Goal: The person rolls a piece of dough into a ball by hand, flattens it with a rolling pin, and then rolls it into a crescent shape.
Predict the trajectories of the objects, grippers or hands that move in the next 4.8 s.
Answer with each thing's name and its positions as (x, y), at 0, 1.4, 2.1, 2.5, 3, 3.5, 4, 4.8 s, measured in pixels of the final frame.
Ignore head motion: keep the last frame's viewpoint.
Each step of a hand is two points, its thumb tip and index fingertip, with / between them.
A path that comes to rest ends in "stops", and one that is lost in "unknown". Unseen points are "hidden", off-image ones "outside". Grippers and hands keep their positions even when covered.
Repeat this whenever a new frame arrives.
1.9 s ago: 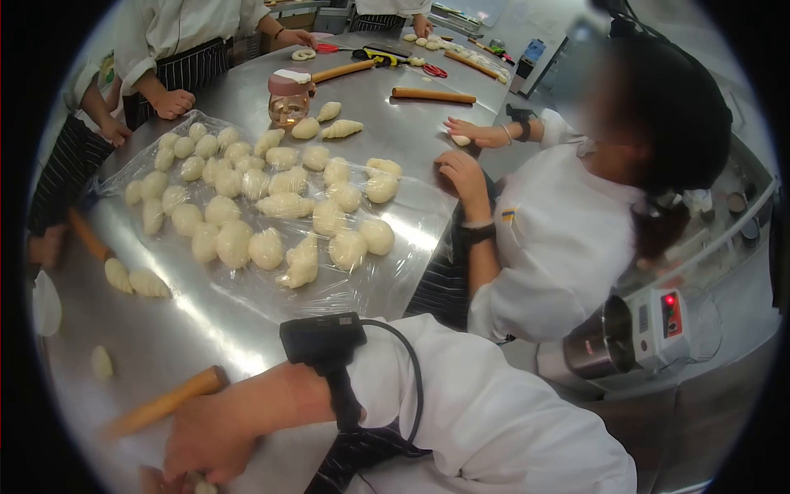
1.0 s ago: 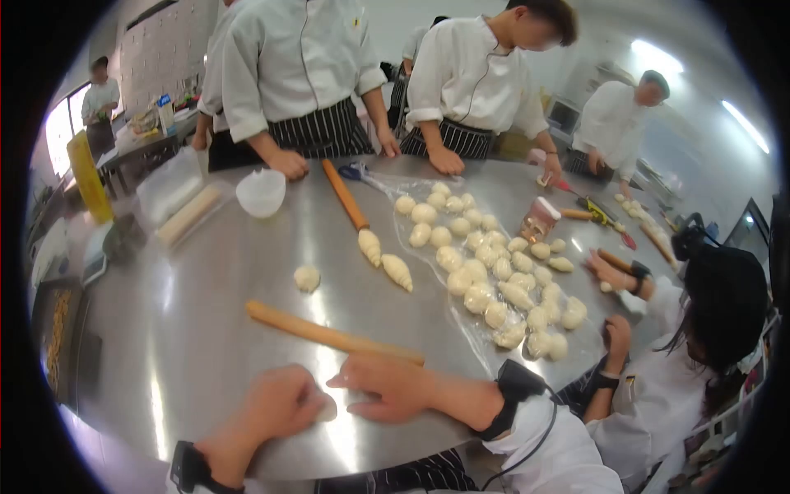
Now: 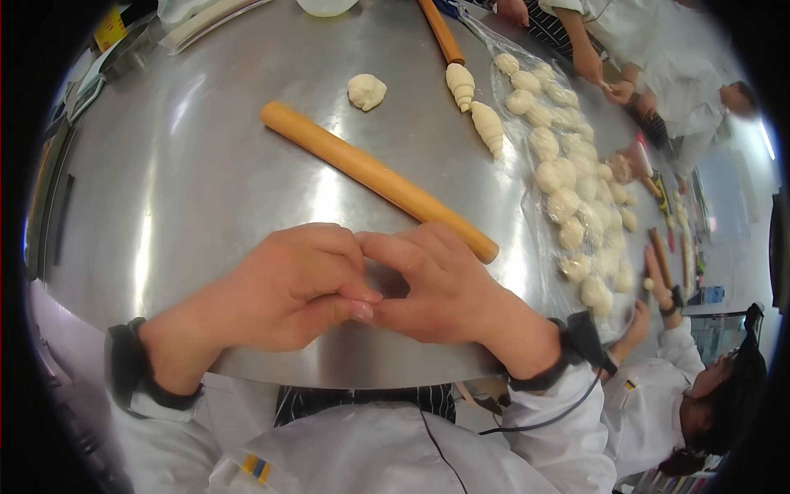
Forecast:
small ball of dough: hidden (349, 284) (336, 284) (328, 232) (322, 227) (297, 237) (285, 269) (302, 302)
left hand: (364, 314)/(364, 303) (328, 322)/(343, 293) (331, 310)/(341, 257) (329, 258)/(334, 226) (310, 212)/(296, 202) (298, 219)/(265, 216) (286, 249)/(259, 248) (303, 308)/(270, 294)
right hand: (375, 306)/(368, 306) (415, 256)/(414, 231) (412, 256)/(414, 237) (415, 254)/(417, 233) (416, 251)/(416, 229) (419, 252)/(416, 229) (415, 253)/(414, 233) (413, 254)/(412, 235)

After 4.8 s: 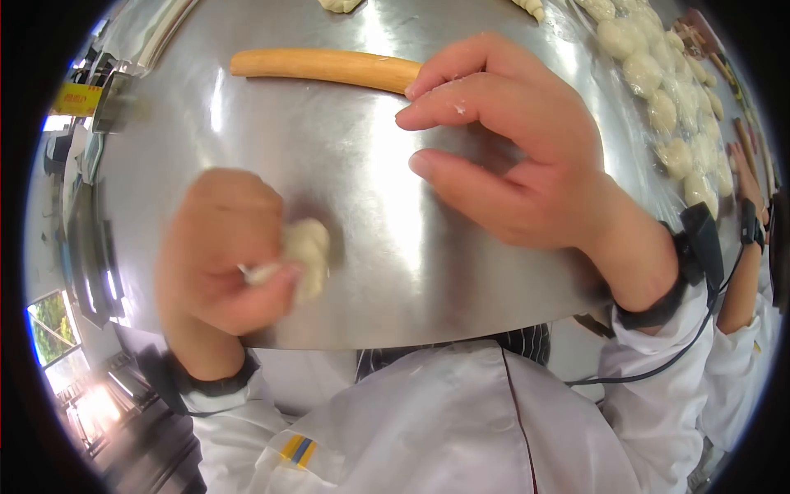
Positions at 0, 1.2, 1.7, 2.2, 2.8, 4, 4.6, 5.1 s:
small ball of dough: (300, 259) (390, 231) (386, 244) (448, 172) hidden (504, 173) (496, 178) (485, 183)
left hand: (302, 267)/(255, 261) (390, 281)/(368, 203) (376, 251)/(373, 206) (358, 233)/(350, 187) (326, 212)/(316, 184) (351, 228)/(333, 204) (358, 236)/(341, 203) (346, 227)/(338, 205)
right hand: (439, 155)/(420, 124) (424, 261)/(402, 211) (422, 299)/(348, 221) (423, 214)/(417, 157) (408, 232)/(431, 213) (474, 161)/(428, 124) (448, 191)/(448, 165) (443, 202)/(465, 183)

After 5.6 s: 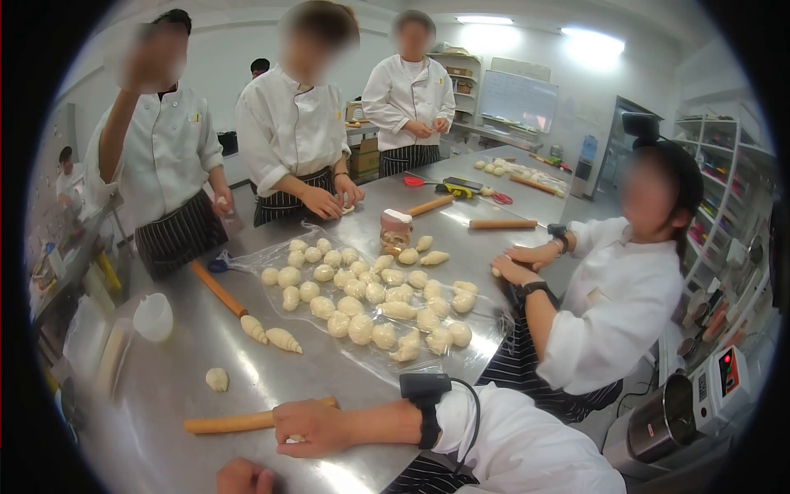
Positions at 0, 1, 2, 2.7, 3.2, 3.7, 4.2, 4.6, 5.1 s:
small ball of dough: (296, 438) hidden (282, 448) (266, 462) (232, 456) (237, 460) (271, 472) stops
long light wooden rolling pin: (260, 420) (260, 420) (260, 420) (260, 420) (245, 421) (252, 418) (248, 388) (228, 327) (228, 354)
left hand: (269, 475)/(262, 477) (277, 477)/(270, 475) (278, 481)/(260, 456) (274, 473)/(254, 451) (238, 460)/(222, 451) (252, 464)/(234, 449) (285, 482)/(269, 460) (282, 483)/(265, 459) (282, 487)/(248, 446)
right hand: (285, 449)/(291, 441) (297, 444)/(280, 444) (292, 463)/(270, 441) (298, 473)/(261, 447) (281, 434)/(266, 418) (285, 430)/(274, 407) (276, 415)/(283, 399) (223, 423)/(237, 421) (220, 471)/(226, 465)

